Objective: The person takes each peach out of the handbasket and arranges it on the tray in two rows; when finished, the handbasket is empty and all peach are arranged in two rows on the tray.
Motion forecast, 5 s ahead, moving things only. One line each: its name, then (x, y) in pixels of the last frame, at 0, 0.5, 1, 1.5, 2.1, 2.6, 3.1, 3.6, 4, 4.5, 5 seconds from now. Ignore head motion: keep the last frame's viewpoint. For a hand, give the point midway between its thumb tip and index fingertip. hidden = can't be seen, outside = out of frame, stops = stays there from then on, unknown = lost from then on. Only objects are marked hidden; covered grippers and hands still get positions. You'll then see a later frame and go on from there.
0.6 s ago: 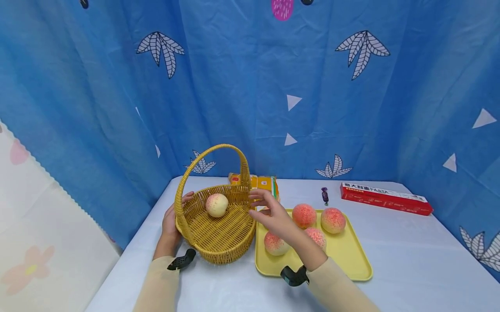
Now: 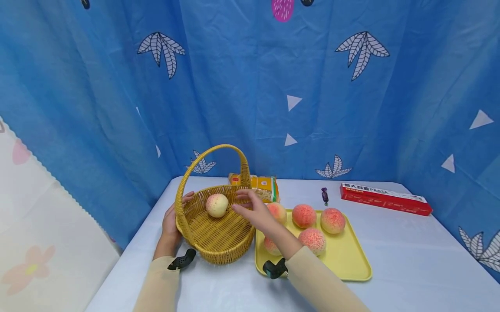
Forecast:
right hand: (232, 200) (228, 197) (220, 197) (217, 197) unknown

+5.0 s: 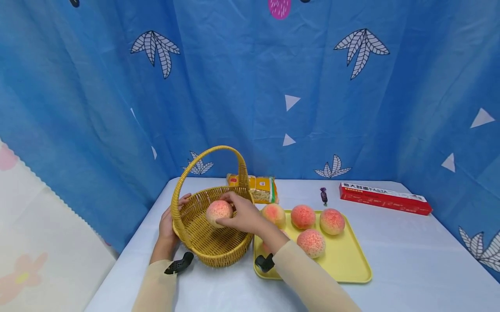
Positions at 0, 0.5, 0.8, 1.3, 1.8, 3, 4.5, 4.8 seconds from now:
pink and cream peach: (220, 213) (229, 214) (239, 216) (264, 217) (297, 207) (341, 223) (344, 246) (343, 245)
right hand: (216, 212) (227, 213) (237, 214) (265, 215) (300, 207) (344, 221) (349, 245) (346, 244)

